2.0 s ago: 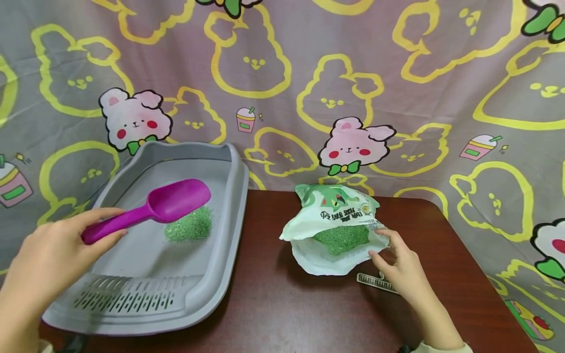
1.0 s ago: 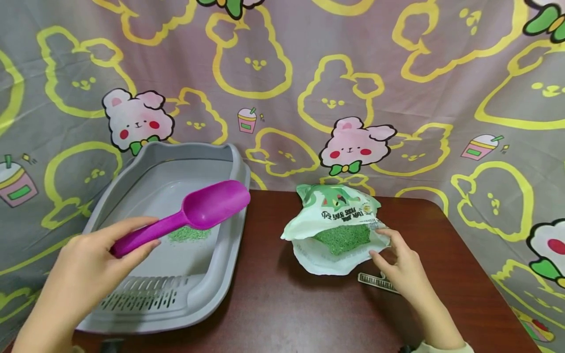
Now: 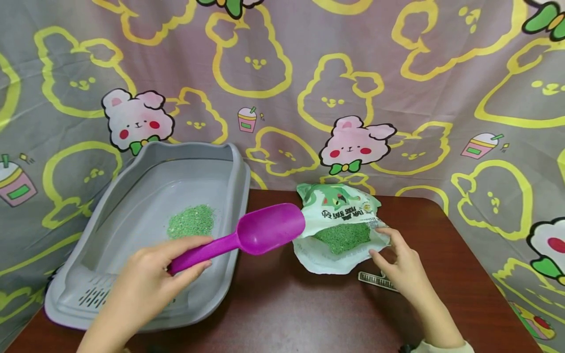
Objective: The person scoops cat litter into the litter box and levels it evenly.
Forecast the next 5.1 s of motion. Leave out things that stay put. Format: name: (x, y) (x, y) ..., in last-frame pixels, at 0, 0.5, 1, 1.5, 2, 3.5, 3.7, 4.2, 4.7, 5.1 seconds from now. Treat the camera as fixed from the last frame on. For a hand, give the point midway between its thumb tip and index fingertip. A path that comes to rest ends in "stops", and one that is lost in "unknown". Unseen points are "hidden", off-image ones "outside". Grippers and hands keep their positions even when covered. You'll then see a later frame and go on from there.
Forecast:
purple plastic scoop: (251, 234) (269, 244) (285, 257) (302, 262) (311, 255) (324, 241) stops
left hand: (210, 256) (230, 260) (250, 268) (271, 272) (286, 264) (309, 252) (311, 249) stops

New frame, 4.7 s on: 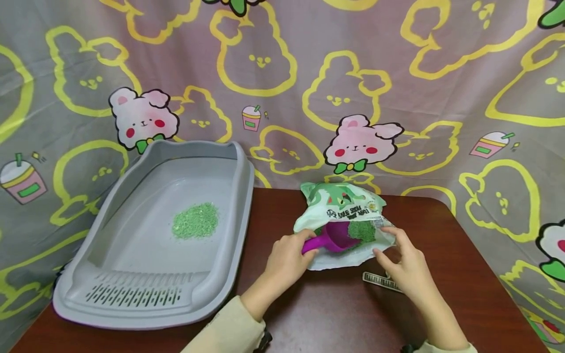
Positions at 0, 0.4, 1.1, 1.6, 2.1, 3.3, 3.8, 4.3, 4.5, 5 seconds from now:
purple plastic scoop: (329, 237) (330, 238) (328, 242) (330, 242) (330, 244) (323, 248) (312, 239) (294, 224) (285, 220) (259, 205)
left hand: (318, 245) (318, 245) (314, 251) (306, 254) (304, 259) (288, 263) (276, 257) (259, 246) (250, 243) (223, 232)

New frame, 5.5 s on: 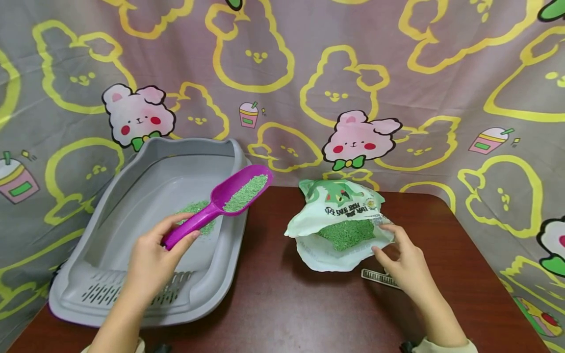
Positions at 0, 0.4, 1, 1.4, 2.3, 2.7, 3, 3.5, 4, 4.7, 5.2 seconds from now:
purple plastic scoop: (227, 197) (210, 195) (177, 196) (167, 203) (164, 212) (163, 214) (160, 213) (160, 210) (152, 206) (150, 202) (146, 197)
left hand: (195, 225) (177, 223) (143, 220) (136, 224) (136, 225) (134, 225) (132, 223) (130, 218) (122, 214) (117, 210) (109, 207)

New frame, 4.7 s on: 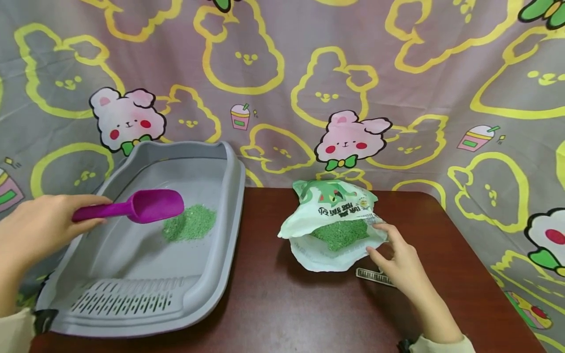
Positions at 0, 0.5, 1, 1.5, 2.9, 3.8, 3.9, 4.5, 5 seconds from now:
purple plastic scoop: (139, 207) (136, 201) (144, 194) (162, 189) (251, 199) (269, 205) (270, 207) (270, 216) (273, 217)
left hand: (106, 215) (97, 213) (104, 210) (127, 210) (235, 220) (259, 229) (262, 232) (263, 237) (262, 247)

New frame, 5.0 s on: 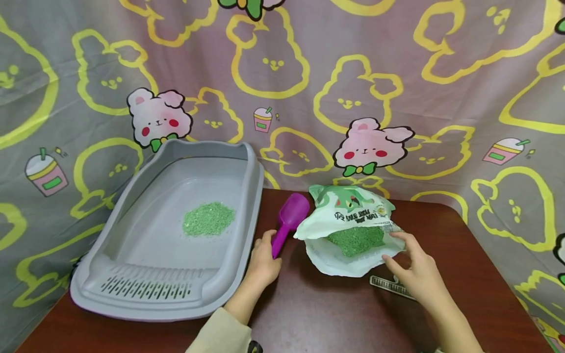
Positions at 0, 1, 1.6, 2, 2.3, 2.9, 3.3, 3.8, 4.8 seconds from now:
left hand: (277, 246) (282, 240) (304, 241) (306, 237) (304, 236) (302, 236) (304, 237) (305, 235) (302, 230)
right hand: (387, 246) (387, 246) (394, 256) (400, 258) (405, 257) (414, 253) (416, 255) (402, 249) (402, 248)

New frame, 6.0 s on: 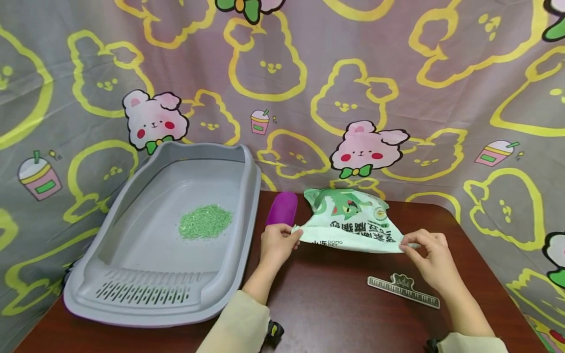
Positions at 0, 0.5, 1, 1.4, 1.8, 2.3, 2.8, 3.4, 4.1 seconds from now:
left hand: (300, 234) (300, 232) (313, 232) (337, 245) (333, 245) (328, 242) (323, 239) stops
right hand: (403, 249) (402, 254) (403, 252) (403, 252) (403, 251) (403, 250) (402, 247) (408, 250) (392, 248)

